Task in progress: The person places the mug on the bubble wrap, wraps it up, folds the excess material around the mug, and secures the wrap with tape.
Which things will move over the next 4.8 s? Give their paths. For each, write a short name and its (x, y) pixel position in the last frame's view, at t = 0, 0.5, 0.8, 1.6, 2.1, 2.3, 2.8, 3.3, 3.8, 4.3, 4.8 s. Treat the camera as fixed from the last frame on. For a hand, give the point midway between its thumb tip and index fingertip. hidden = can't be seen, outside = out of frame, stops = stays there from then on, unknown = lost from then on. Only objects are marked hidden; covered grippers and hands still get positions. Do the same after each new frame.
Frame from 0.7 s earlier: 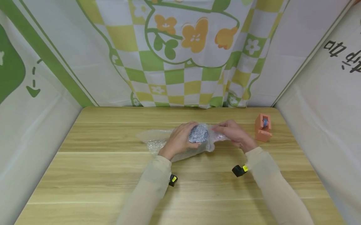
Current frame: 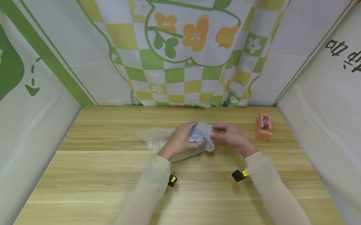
left hand: (194, 132) (192, 130) (191, 130) (191, 131) (183, 134) (178, 135) (179, 134) (180, 136) (179, 142) (175, 145) (172, 147)
right hand: (206, 130) (198, 131) (196, 133) (195, 128) (194, 128) unknown

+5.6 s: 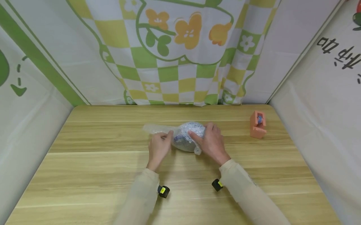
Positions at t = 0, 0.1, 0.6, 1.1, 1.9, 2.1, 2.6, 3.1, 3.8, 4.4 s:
bubble-wrapped blue and white mug: (186, 137) (185, 137) (185, 136) (185, 136) (185, 136) (186, 136) (189, 136) (190, 136) (193, 134) (193, 134)
left hand: (168, 134) (168, 133) (155, 125) (165, 132) (168, 130) (168, 127) (177, 119) (174, 120) (187, 129) (186, 126)

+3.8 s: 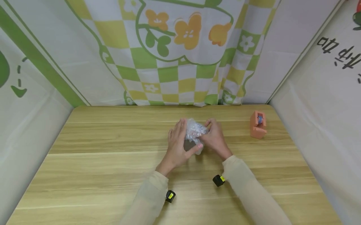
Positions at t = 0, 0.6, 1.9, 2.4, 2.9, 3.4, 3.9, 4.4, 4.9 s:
left hand: (188, 130) (186, 127) (194, 135) (192, 135) (188, 136) stops
right hand: (195, 131) (195, 133) (196, 136) (193, 140) (191, 140) stops

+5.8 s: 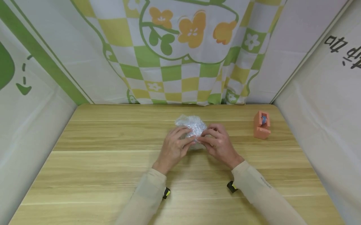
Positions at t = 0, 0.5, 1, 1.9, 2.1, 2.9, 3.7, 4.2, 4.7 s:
right hand: (193, 139) (212, 130) (257, 130) (259, 127) (259, 129) (262, 140) (258, 142) (258, 136) (258, 133)

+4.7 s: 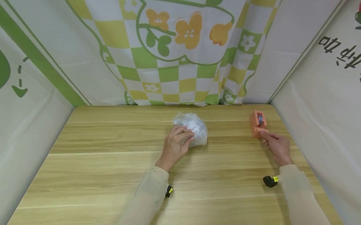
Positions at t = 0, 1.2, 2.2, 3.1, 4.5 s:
strip of clear tape: (261, 133) (263, 137) (204, 135) (195, 132) (196, 132)
right hand: (255, 133) (255, 137) (199, 133) (190, 130) (194, 134)

